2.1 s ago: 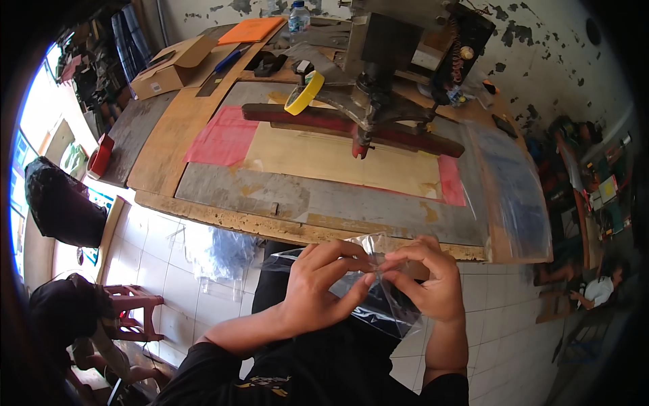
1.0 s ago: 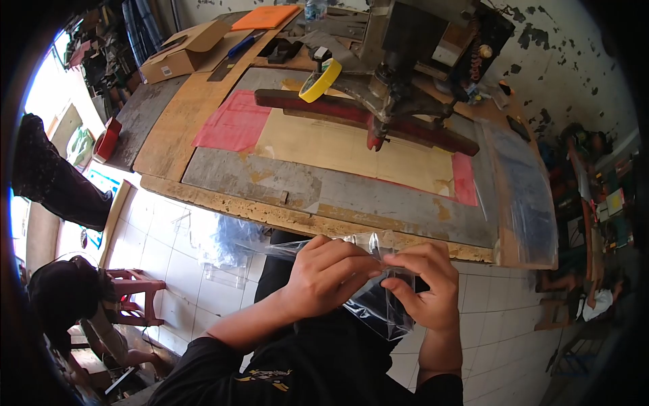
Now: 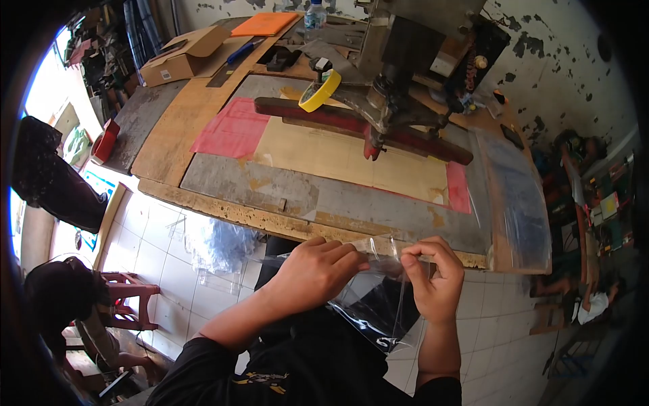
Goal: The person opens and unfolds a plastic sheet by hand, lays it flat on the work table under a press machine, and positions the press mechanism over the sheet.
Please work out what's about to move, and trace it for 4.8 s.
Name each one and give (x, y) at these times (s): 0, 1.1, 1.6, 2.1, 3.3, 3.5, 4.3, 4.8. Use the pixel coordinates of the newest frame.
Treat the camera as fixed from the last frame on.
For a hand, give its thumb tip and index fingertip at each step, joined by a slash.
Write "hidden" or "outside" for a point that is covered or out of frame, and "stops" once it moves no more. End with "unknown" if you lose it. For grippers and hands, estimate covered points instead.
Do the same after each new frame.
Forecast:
clear plastic sheet: (369, 291) (364, 272) (367, 270) (364, 267) (365, 260) (364, 259) (359, 255) (357, 258)
left hand: (365, 270)/(353, 264) (306, 218)/(302, 192) (311, 212)/(311, 196) (313, 214)/(310, 194) (296, 201)/(301, 184) (288, 196)/(291, 178) (282, 198)/(284, 180) (279, 194)/(278, 177)
right hand: (400, 255)/(408, 252) (444, 227)/(441, 228) (450, 225)/(448, 225) (447, 232)/(448, 229) (453, 235)/(449, 223) (452, 235)/(449, 219) (443, 242)/(440, 235) (436, 262)/(441, 258)

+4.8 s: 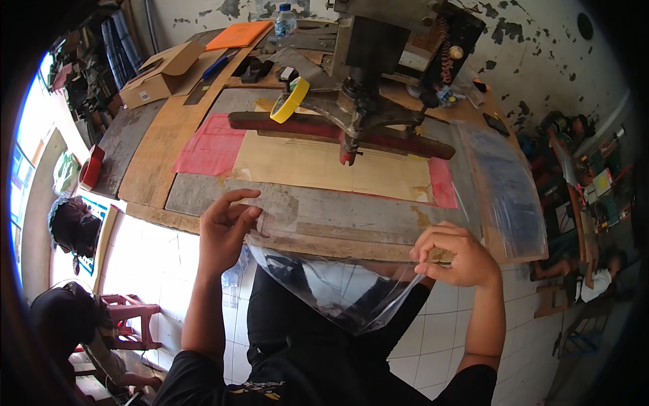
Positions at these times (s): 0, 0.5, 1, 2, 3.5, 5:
clear plastic sheet: (338, 267) (344, 271) (347, 268) (341, 271) (344, 255) (344, 219)
left hand: (256, 209)/(254, 193) (254, 210)/(251, 192) (257, 209)/(253, 191) (274, 212)/(280, 208) (277, 237)/(274, 234) (283, 158)/(283, 155)
right hand: (420, 263)/(425, 259) (431, 244)/(432, 245) (433, 242)/(435, 240) (430, 226)/(429, 228) (418, 252)/(424, 249) (406, 171)/(404, 166)

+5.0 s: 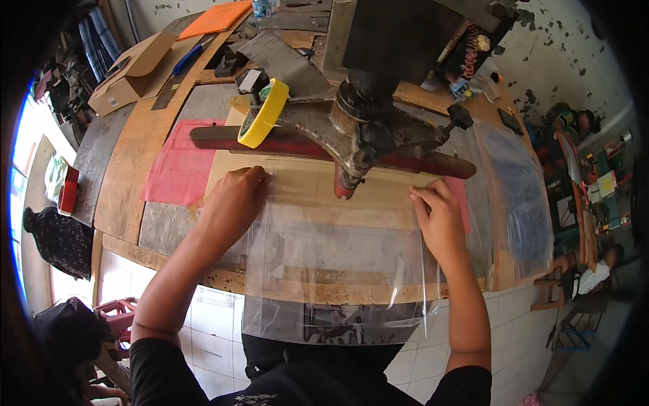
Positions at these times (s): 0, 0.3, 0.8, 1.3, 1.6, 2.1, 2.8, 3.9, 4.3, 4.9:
left hand: (262, 183)/(263, 179) (263, 185)/(265, 176) (266, 179)/(268, 170) (264, 180)/(271, 168) (263, 182)/(270, 169) (264, 178)/(268, 168) (264, 178)/(268, 168) (263, 180)/(264, 179) (262, 181)/(267, 170) (239, 251)/(242, 244)
right hand: (416, 196)/(415, 190) (421, 197)/(414, 184) (422, 195)/(416, 181) (424, 195)/(417, 180) (420, 192)/(418, 184) (420, 193)/(421, 188) (423, 193)/(416, 179) (423, 194)/(416, 179) (423, 195)/(418, 183) (453, 244)/(453, 234)

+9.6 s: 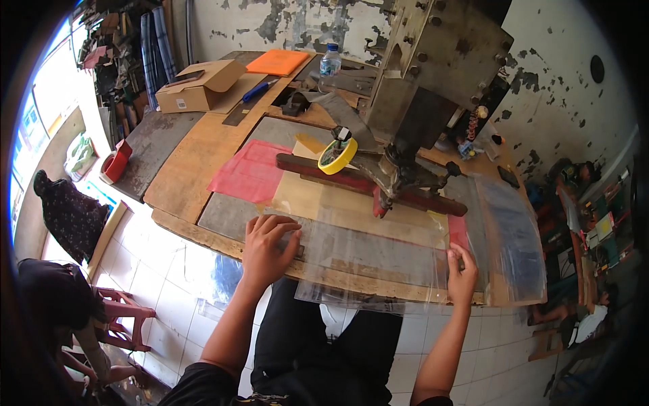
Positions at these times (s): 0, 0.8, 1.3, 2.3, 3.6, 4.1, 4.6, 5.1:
clear plastic sheet: (374, 252) (377, 266) (382, 280) (371, 273) (380, 279) (396, 316) (389, 346) (397, 326)
left hand: (296, 234)/(296, 229) (307, 238)/(303, 221) (323, 238)/(319, 222) (318, 239)/(316, 208) (310, 230)/(307, 231) (365, 326)/(369, 303) (425, 348)/(427, 329) (407, 341)/(412, 324)
right hand: (452, 251)/(454, 246) (455, 255)/(454, 246) (460, 266)/(457, 259) (452, 260)/(446, 257) (449, 267)/(459, 251) (449, 321)/(460, 310) (442, 341)/(449, 330) (424, 335)/(435, 323)

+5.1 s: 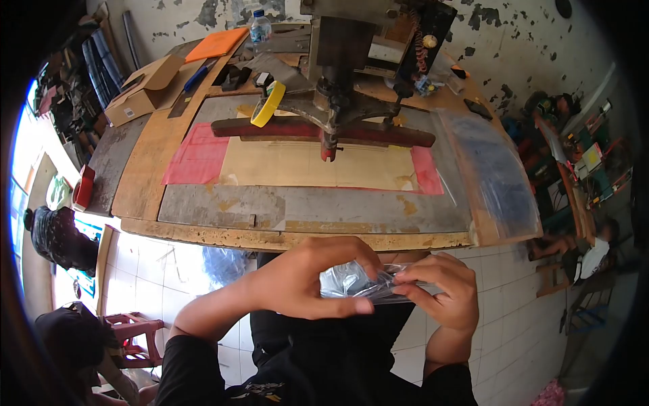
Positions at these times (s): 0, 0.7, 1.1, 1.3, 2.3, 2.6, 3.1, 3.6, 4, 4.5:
clear plastic sheet: (355, 284) (363, 270) (344, 243) (353, 229) (429, 289) (429, 289) (429, 287) (416, 283) (392, 275) (390, 258)
left hand: (368, 301)/(369, 279) (318, 242)/(316, 241) (252, 208)/(255, 207) (251, 199)/(256, 199) (370, 268)/(362, 253) (360, 276)/(353, 263) (372, 284)/(353, 274) (348, 252)/(341, 248) (333, 231)/(330, 212) (324, 222)/(325, 215)
right hand: (395, 290)/(401, 275) (443, 249)/(447, 244) (364, 310)/(358, 306) (398, 307)/(392, 304) (450, 280)/(414, 230) (449, 275)/(416, 234) (449, 277)/(420, 236) (456, 270)/(447, 234) (384, 318)/(354, 308) (410, 352)/(409, 350)

